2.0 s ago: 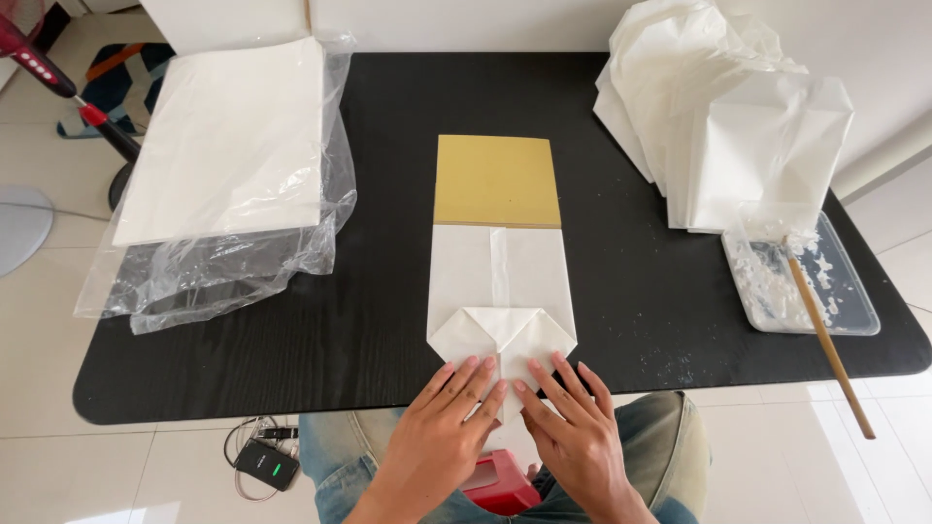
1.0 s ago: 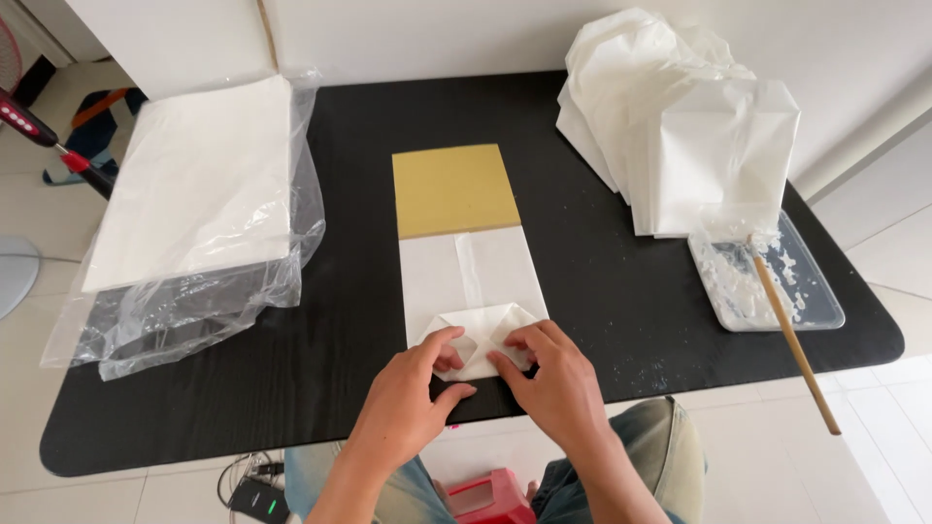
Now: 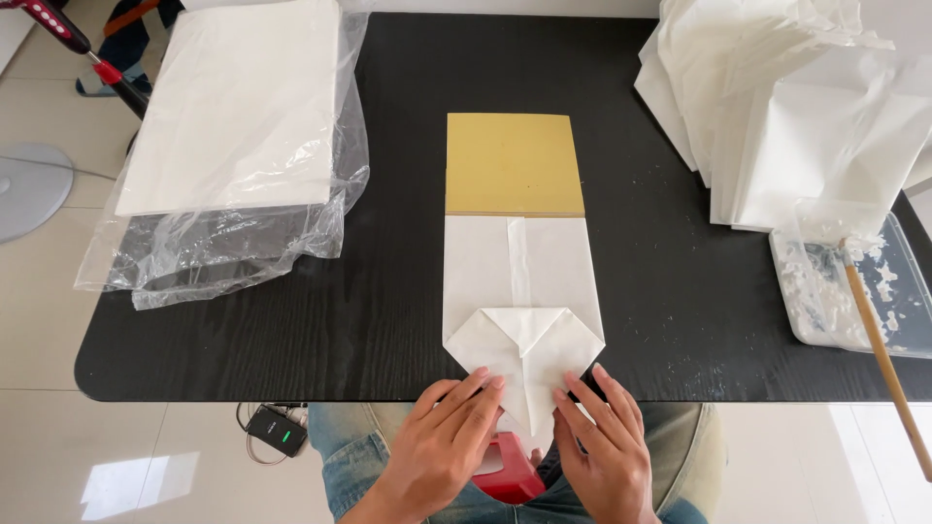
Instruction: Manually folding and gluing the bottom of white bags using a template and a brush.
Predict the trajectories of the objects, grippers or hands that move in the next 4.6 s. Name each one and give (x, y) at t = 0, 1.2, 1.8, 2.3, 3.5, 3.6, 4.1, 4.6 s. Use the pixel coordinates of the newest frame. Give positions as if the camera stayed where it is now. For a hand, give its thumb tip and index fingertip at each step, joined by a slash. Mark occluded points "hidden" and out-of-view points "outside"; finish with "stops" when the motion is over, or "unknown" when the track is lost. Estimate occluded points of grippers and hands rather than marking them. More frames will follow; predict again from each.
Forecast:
white paper bag: (521, 313) (518, 296) (514, 271) (503, 255) (519, 271) (519, 275) stops
wooden glue brush: (884, 361) (884, 361) (886, 365) outside (793, 451) (780, 449) (761, 462) (769, 459)
left hand: (499, 410)/(502, 387) (525, 335)/(466, 279) (528, 308)/(453, 245) (512, 303)/(444, 248) (530, 381)/(537, 371) (531, 382)/(533, 372) (547, 391)/(528, 315) (546, 391)/(527, 317)
right hand: (559, 413)/(558, 393) (558, 367)/(570, 365) (797, 422)/(890, 428) outside (874, 471)/(842, 456) (849, 460)/(819, 450) (812, 463)/(785, 457) (819, 460)/(796, 455)

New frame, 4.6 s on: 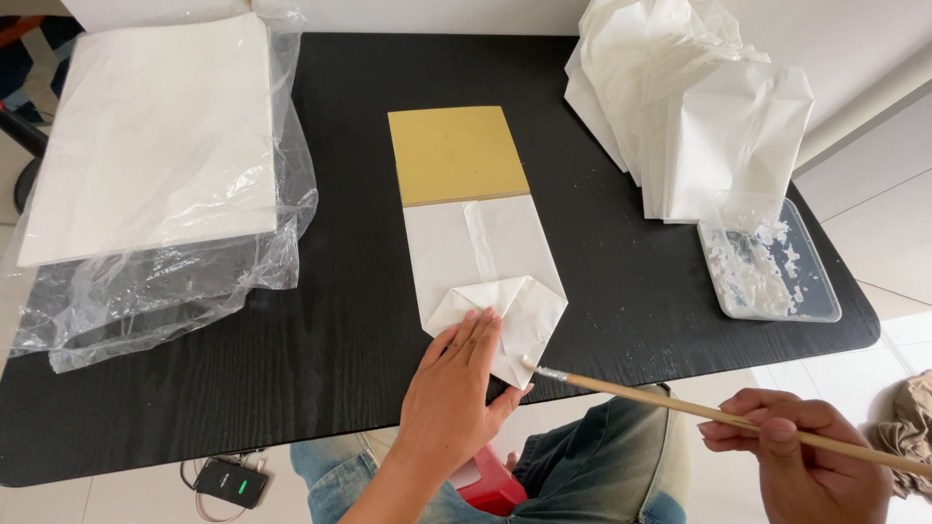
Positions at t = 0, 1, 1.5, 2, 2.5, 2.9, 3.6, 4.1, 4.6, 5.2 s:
wooden glue brush: (731, 421) (729, 433) (730, 428) (726, 424) (732, 419) (734, 423) (718, 395) (720, 387) (729, 383) (737, 375)
right hand: (770, 414)/(750, 413) (761, 447)/(751, 442) (766, 444)/(763, 436) (768, 442)/(764, 433) (768, 431)/(769, 414) (801, 437)/(813, 397) (789, 405)/(800, 370) (755, 392)/(762, 370) (764, 388)/(772, 371) (777, 390)/(778, 371)

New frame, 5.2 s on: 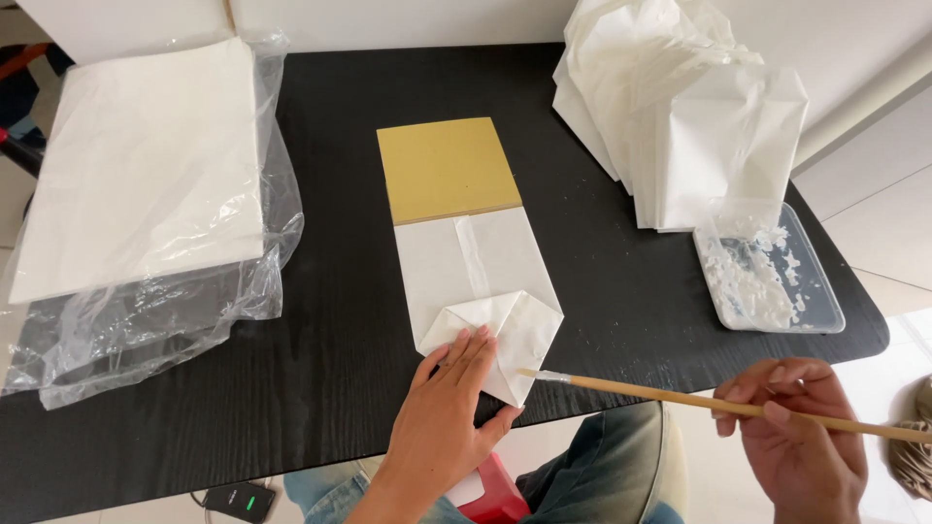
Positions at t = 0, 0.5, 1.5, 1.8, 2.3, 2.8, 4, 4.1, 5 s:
wooden glue brush: (724, 405) (737, 415) (731, 443) (747, 436) (736, 449) (733, 432) (758, 402) (839, 388) (907, 339)
left hand: (515, 408)/(495, 338) (513, 406)/(493, 337) (515, 406)/(508, 352) (515, 407)/(510, 363) (512, 407)/(494, 341) (514, 409)/(494, 338) (503, 400)/(496, 336) (502, 392)/(499, 332) unknown
right hand: (773, 411)/(773, 392) (788, 414)/(791, 396) (765, 444)/(775, 422) (773, 438)/(783, 415) (791, 454)/(801, 428) (773, 433)/(786, 421) (886, 434)/(887, 414) outside (917, 326)/(925, 323)

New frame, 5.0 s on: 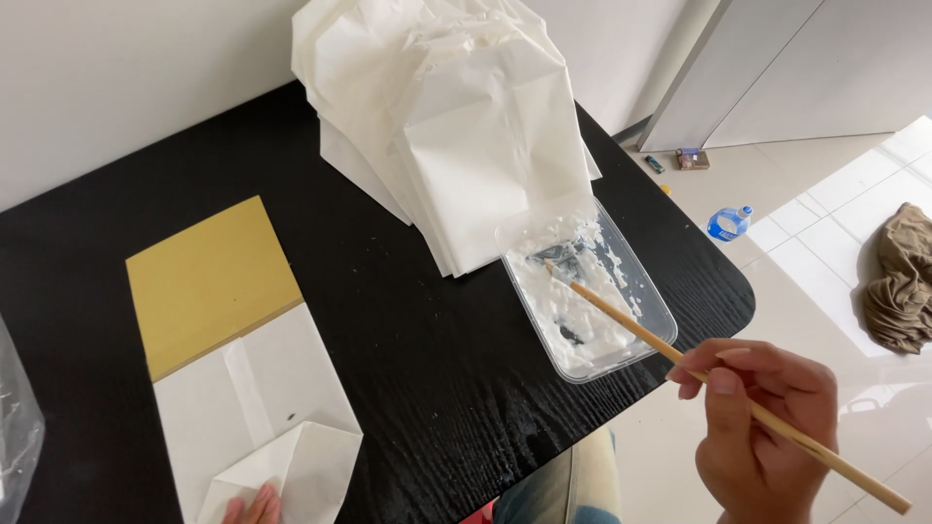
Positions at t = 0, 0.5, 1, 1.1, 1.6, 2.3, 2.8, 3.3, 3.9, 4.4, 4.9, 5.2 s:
white paper bag: (245, 452) (244, 450) (221, 520) (224, 523) (228, 522) (230, 519) (230, 522) (225, 523) outside (230, 523) stops
wooden glue brush: (721, 387) (605, 446) outside outside outside outside outside outside outside outside outside outside
right hand: (727, 367)/(737, 358) (700, 459)/(683, 442) outside/(509, 523) outside outside outside outside outside outside outside outside outside

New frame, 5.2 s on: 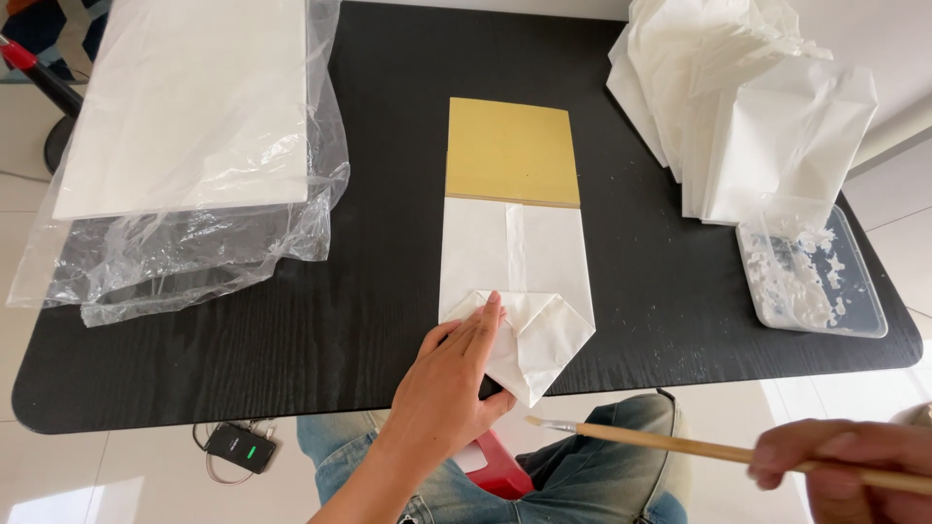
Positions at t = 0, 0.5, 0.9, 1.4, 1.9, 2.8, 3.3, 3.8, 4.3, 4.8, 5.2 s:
white paper bag: (515, 291) (518, 292) (519, 291) (520, 292) (518, 291) (520, 292) (520, 289) (518, 281) (521, 287) (524, 283) (519, 313)
yellow cardboard template: (511, 151) (511, 151) (511, 151) (511, 151) (511, 151) (511, 151) (511, 151) (511, 151) (511, 151) (511, 151) (510, 174)
wooden glue brush: (731, 454) (749, 439) (754, 409) (761, 387) (743, 373) (760, 449) (733, 422) (907, 346) (906, 334) (889, 339) (889, 339)
left hand: (510, 395)/(498, 297) (518, 398)/(497, 298) (512, 399)/(498, 297) (515, 399)/(499, 297) (511, 400)/(498, 298) (512, 393)/(500, 297) (515, 394)/(501, 296) (522, 367)/(504, 280) (528, 339)/(509, 252) (496, 318)/(555, 276) (534, 425)/(538, 366)
right hand: (850, 477)/(830, 433) (766, 434)/(765, 423) (791, 414)/(802, 403) (764, 385)/(772, 373) (748, 383)/(751, 369) (796, 449)/(799, 443) (790, 418)/(801, 419) outside (929, 364)/(898, 350) (848, 369)/(855, 378) (558, 421)/(578, 376)

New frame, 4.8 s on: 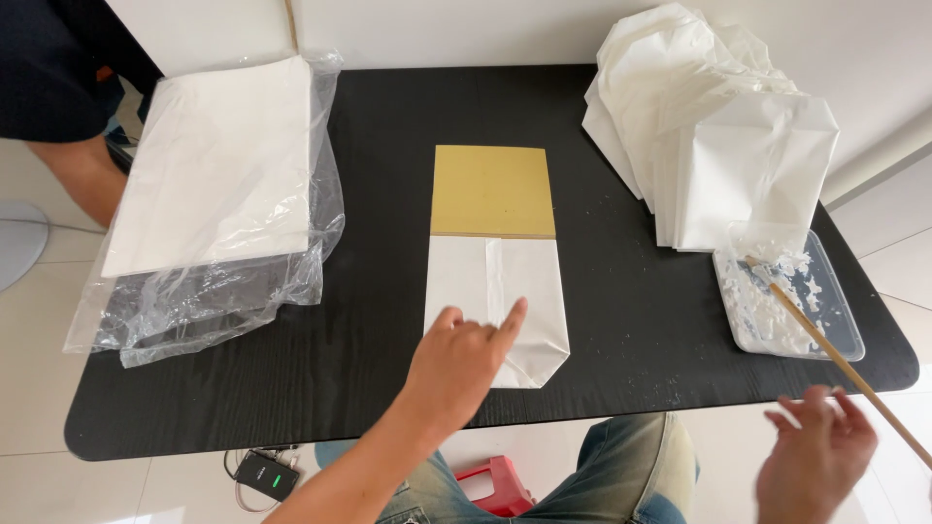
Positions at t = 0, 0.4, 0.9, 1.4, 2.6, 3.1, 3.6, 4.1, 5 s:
white paper bag: (498, 310) (494, 337) (486, 330) (483, 331) (492, 402) (389, 403) (422, 475) (399, 481) (440, 495)
yellow cardboard template: (492, 192) (485, 211) (476, 207) (487, 211) (489, 311) (490, 355) (483, 394) (486, 411) (509, 398)
left hand: (474, 342)/(525, 302) (509, 442)/(511, 386) (527, 372)/(492, 314) (553, 398)/(498, 323) (463, 436)/(461, 379) (515, 392)/(450, 333) (411, 466)/outside (401, 482)/outside (498, 523)/(493, 461)
right hand: (822, 384)/(833, 392) (531, 438)/(547, 394) (565, 357)/(550, 320) (489, 159)/(524, 153) (537, 356)/(538, 347) (522, 321)/(553, 296) (497, 345)/(548, 291) (509, 378)/(575, 341) (572, 282)/(596, 334)

